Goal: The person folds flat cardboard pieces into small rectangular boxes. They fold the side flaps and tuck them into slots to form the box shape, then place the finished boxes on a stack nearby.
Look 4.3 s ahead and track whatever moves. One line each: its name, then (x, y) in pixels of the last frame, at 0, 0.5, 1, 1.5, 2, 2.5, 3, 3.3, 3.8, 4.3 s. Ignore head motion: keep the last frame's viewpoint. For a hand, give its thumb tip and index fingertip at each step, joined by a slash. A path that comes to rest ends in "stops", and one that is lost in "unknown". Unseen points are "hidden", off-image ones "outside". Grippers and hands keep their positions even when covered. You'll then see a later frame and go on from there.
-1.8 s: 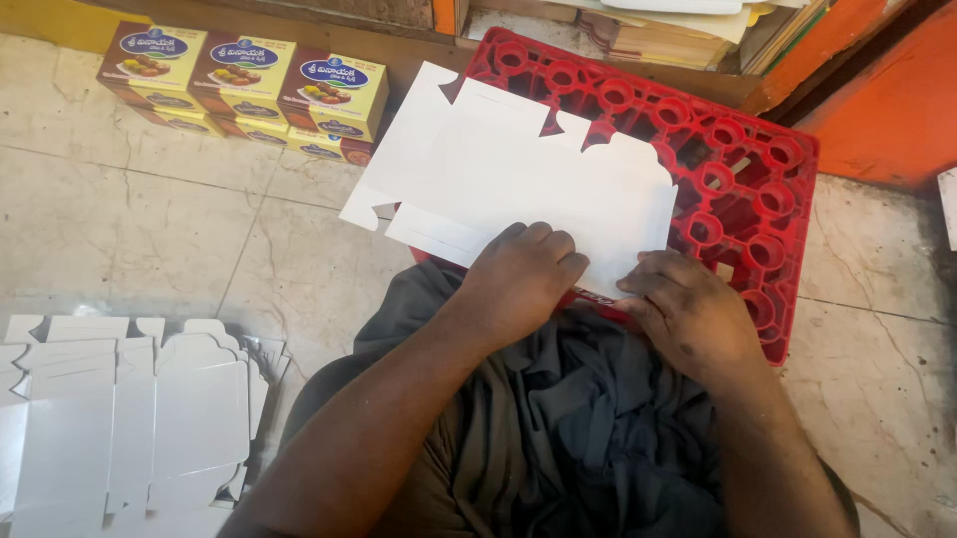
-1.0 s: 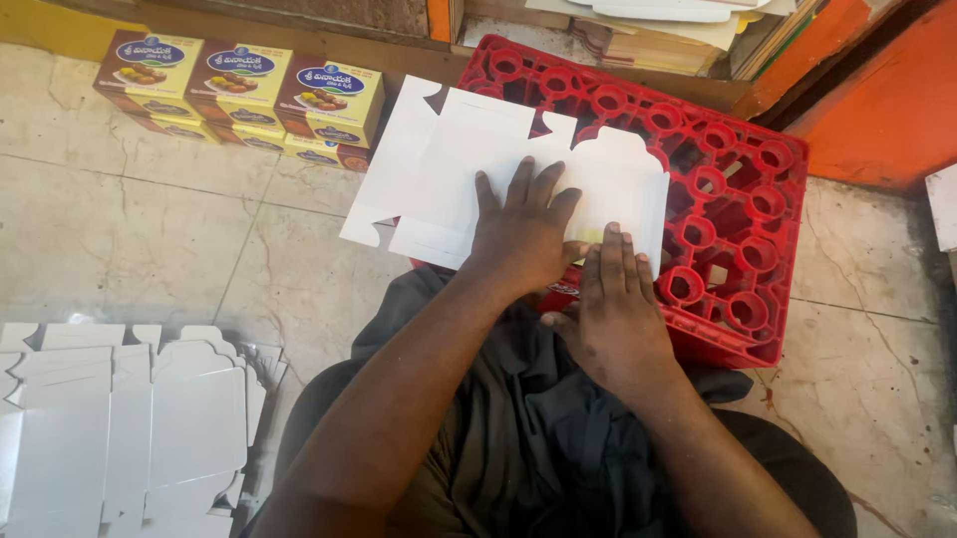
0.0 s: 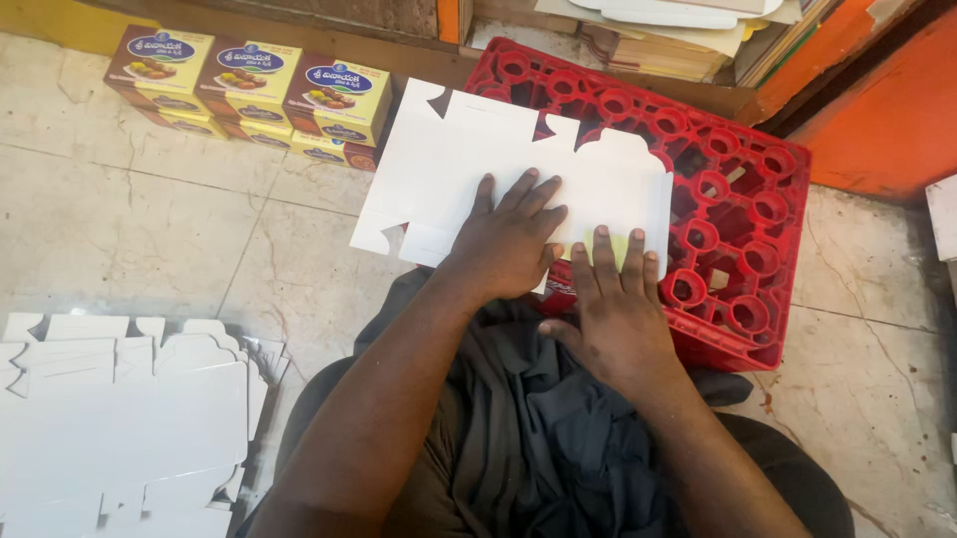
white cardboard box blank with maroon and yellow print: (513, 190) (530, 191) (527, 191) (533, 186) (561, 197) (562, 199) (566, 200) (581, 203) stops
left hand: (556, 251)/(560, 211) (567, 266)/(571, 226) (543, 271)/(554, 257) (558, 249)/(553, 214) (583, 260)/(565, 243) (564, 259)/(556, 218) (562, 257)/(560, 219) (578, 261)/(578, 228) (541, 299)/(548, 260) (554, 238)/(562, 223)
right hand: (546, 325)/(579, 247) (544, 337)/(582, 251) (558, 321)/(593, 256) (564, 314)/(593, 255) (573, 312)/(612, 257) (557, 329)/(592, 248) (561, 328)/(580, 250) (563, 322)/(596, 250) (572, 316)/(586, 248) (566, 318)/(594, 251)

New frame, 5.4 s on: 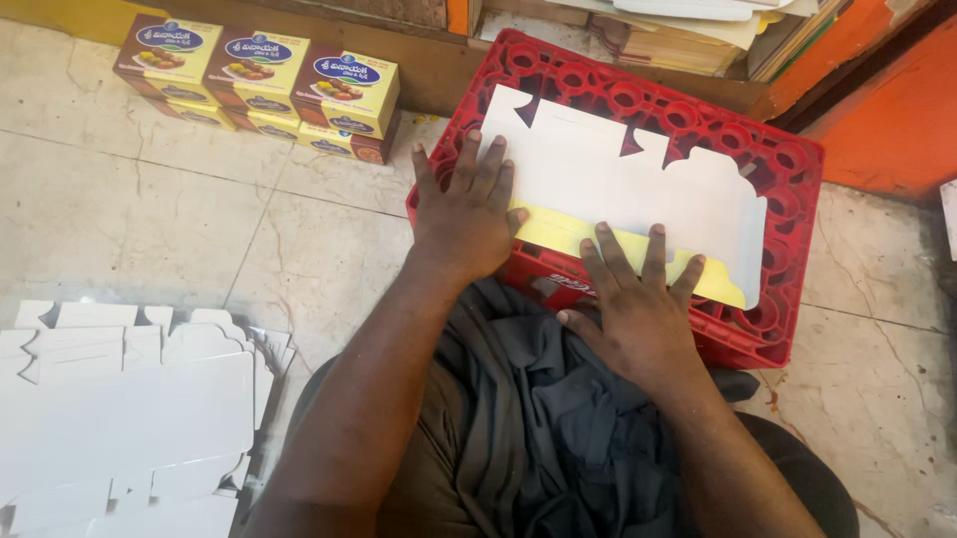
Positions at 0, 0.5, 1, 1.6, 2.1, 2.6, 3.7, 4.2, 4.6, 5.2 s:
white cardboard box blank with maroon and yellow print: (610, 197) (609, 203) (615, 208) (649, 201) (647, 204) (655, 173) (655, 173) (655, 173) (671, 198) (663, 205)
left hand: (522, 215)/(503, 166) (579, 244)/(571, 195) (579, 260)/(579, 200) (519, 242)/(525, 237) (530, 230)/(516, 206) (499, 246)/(468, 146) (533, 261)/(515, 184) (576, 222)/(563, 150) (603, 218)/(593, 168) (598, 231)/(576, 163)
right hand: (562, 318)/(590, 245) (564, 322)/(592, 246) (567, 308)/(595, 245) (596, 298)/(629, 242) (594, 298)/(625, 247) (649, 368)/(703, 261) (606, 399)/(636, 321) (658, 392)/(700, 297) (550, 329)/(592, 236) (553, 333)/(587, 240)

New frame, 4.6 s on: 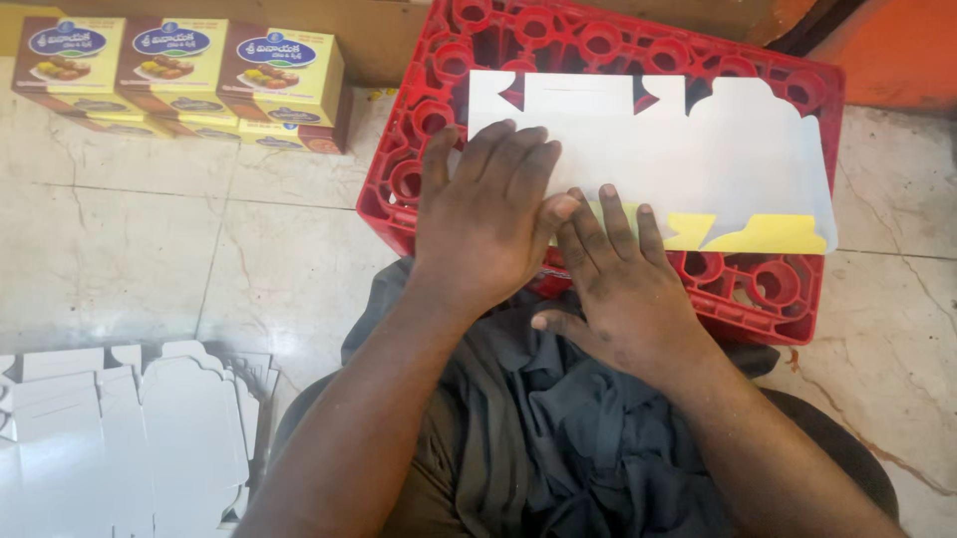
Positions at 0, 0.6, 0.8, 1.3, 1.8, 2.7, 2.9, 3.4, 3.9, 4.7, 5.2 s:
white cardboard box blank with maroon and yellow print: (643, 164) (638, 170) (638, 175) (639, 174) (642, 173) (675, 214) (685, 214) (682, 207) (680, 198) (689, 208) (687, 204)
left hand: (569, 195)/(551, 139) (571, 205)/(538, 131) (554, 194)/(512, 125) (526, 188)/(478, 122) (500, 181)/(467, 129) (550, 220)/(544, 194) (522, 229)/(530, 182) (555, 292)/(546, 256) (555, 216)/(562, 184) (536, 207)/(502, 136) (532, 213)/(532, 160)
right hand: (530, 319)/(565, 211) (536, 321)/(562, 216) (532, 325)/(560, 219) (535, 319)/(564, 220) (548, 305)/(577, 233) (604, 253)/(639, 215) (619, 247)/(651, 213) (599, 279)/(613, 223) (589, 279)/(614, 195) (567, 309)/(586, 210) (569, 309)/(585, 213)

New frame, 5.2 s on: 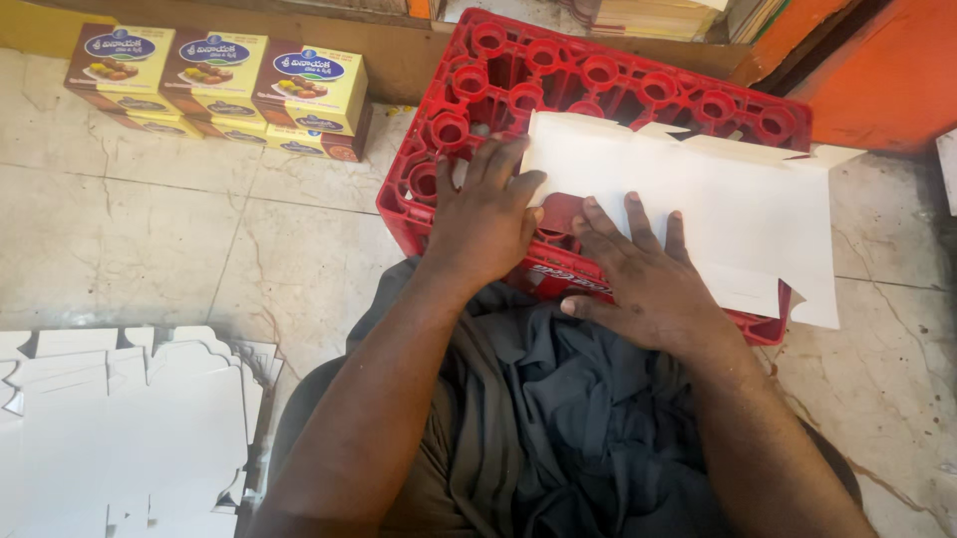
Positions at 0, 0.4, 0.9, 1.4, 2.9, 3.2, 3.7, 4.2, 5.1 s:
white cardboard box blank with maroon and yellow print: (677, 214) (670, 206) (671, 209) (667, 208) (649, 205) (649, 203) (642, 199) (613, 185) (614, 182)
left hand: (535, 220)/(536, 171) (518, 219)/(510, 159) (571, 255)/(550, 186) (571, 277)/(554, 199) (578, 285)/(551, 213) (577, 274)/(546, 214) (620, 319)/(597, 219) (592, 285)/(568, 224) (592, 314)/(574, 216)
right hand: (566, 310)/(584, 221) (567, 308)/(581, 219) (556, 313)/(575, 219) (573, 310)/(584, 223) (597, 295)/(609, 230) (620, 295)/(628, 234) (605, 315)/(615, 237) (651, 291)/(648, 254) (617, 265)/(640, 217)

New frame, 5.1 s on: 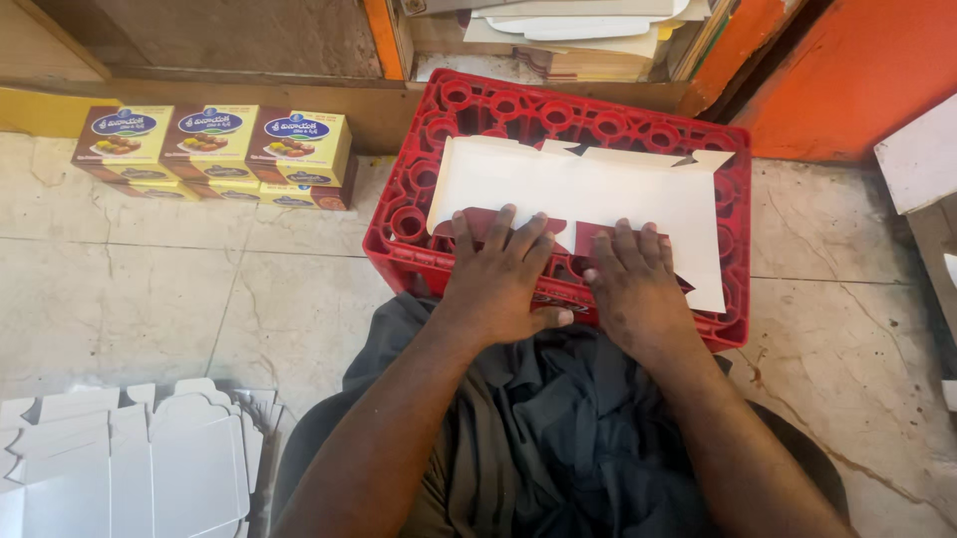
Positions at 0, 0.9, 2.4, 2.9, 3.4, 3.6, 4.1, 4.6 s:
white cardboard box blank with maroon and yellow print: (576, 206) (578, 202) (524, 209) (519, 212) (529, 211) (519, 212) (540, 200) (540, 222)
left hand: (569, 325)/(544, 238) (565, 314)/(552, 242) (581, 304)/(562, 244) (556, 271)/(545, 253) (565, 291)/(548, 256) (529, 243)/(507, 225) (461, 180)/(386, 167) (519, 231)/(466, 193)
right hand: (588, 279)/(603, 235) (607, 309)/(630, 241) (638, 261)/(645, 253) (630, 269)/(630, 260) (584, 305)/(625, 296) (587, 312)/(617, 288) (542, 322)/(558, 321) (501, 400)/(493, 369)

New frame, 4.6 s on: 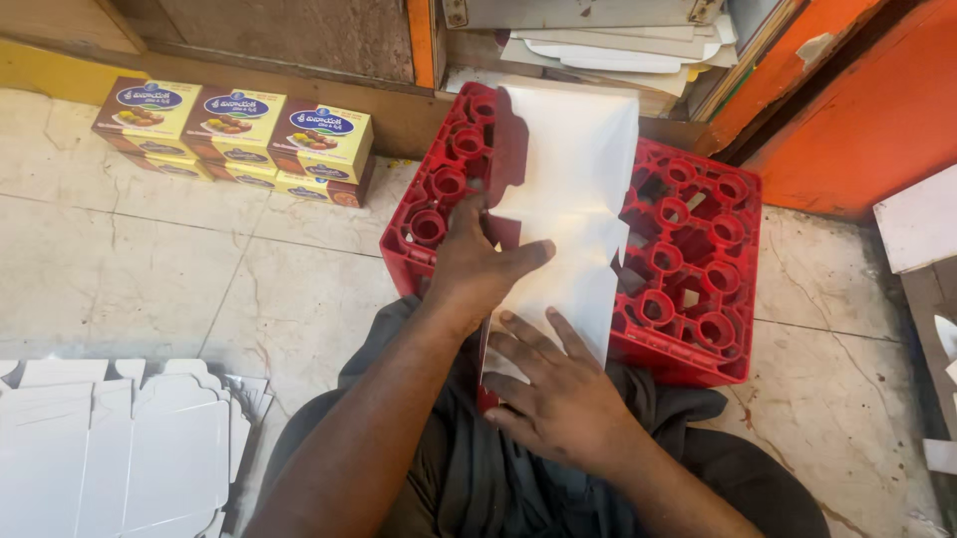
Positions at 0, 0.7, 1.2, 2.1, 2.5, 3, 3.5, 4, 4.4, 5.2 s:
white cardboard box blank with maroon and yellow print: (558, 239) (625, 256) (669, 287) (658, 262) (660, 266) (645, 271) (652, 266) (732, 252) (701, 220) (610, 231)
left hand: (536, 246)/(487, 204) (575, 334)/(592, 258) (623, 367)/(618, 274) (563, 275)/(556, 259) (559, 279)/(565, 259) (563, 281)/(567, 261) (603, 300)/(585, 263) (605, 309)/(620, 290) (590, 282)/(604, 265) (592, 289)/(599, 278)
right hand: (502, 406)/(498, 375) (585, 268)/(622, 208) (733, 240)/(720, 255) (697, 227)/(731, 189) (694, 235)/(720, 188) (693, 244)/(688, 219) (733, 241)/(740, 252) (826, 224)/(854, 226) (734, 245)/(775, 205) (652, 286)/(652, 213)

